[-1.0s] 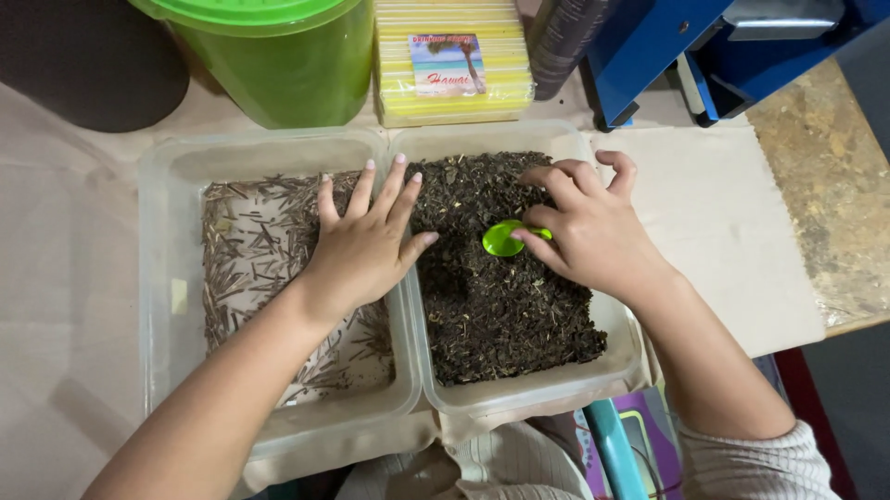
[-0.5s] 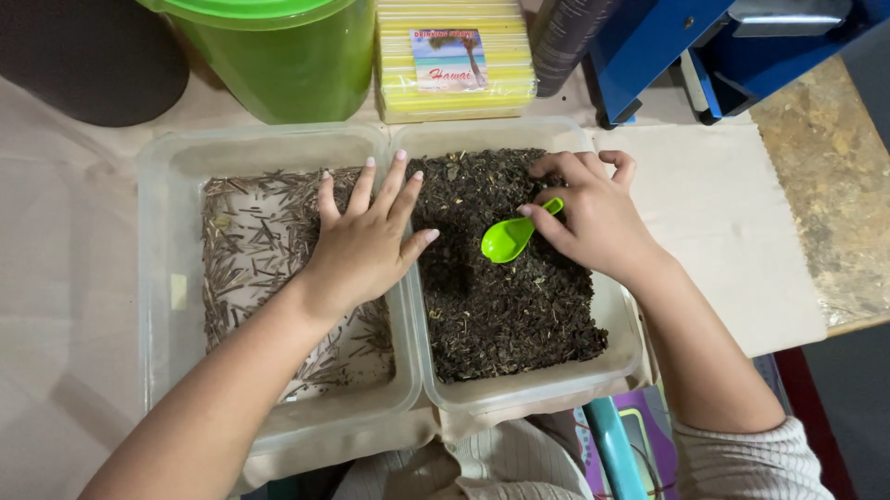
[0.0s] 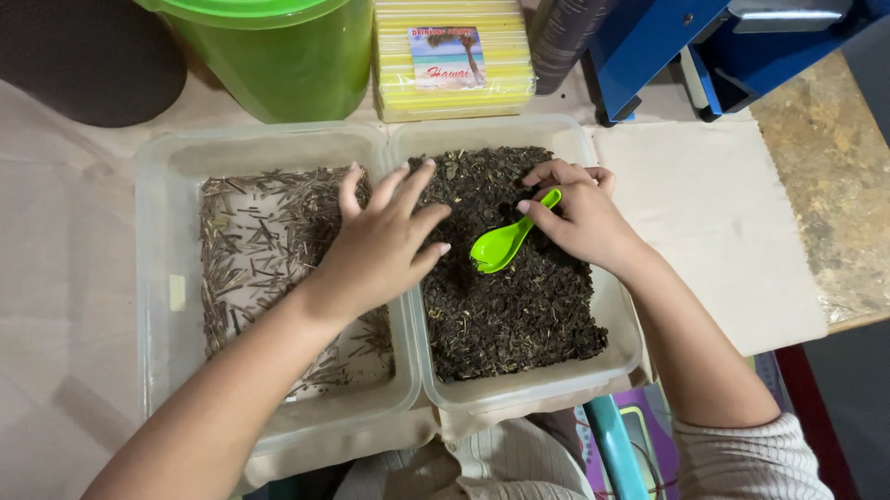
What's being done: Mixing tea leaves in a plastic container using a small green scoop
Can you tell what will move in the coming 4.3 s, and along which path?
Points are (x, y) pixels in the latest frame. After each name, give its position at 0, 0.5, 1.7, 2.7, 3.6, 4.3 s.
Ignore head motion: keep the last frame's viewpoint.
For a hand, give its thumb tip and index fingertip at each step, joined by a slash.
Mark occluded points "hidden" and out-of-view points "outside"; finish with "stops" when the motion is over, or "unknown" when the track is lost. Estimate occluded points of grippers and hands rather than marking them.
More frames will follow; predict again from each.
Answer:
left hand: (443, 246)/(442, 216) (453, 280)/(474, 268) (464, 278)/(471, 275) (377, 232)/(376, 214) (445, 270)/(457, 268) (451, 259)/(446, 256)
right hand: (525, 208)/(534, 216) (531, 202)/(535, 217) (547, 197)/(541, 216) (543, 194)/(534, 211) (532, 194)/(525, 210) (522, 201)/(531, 207)

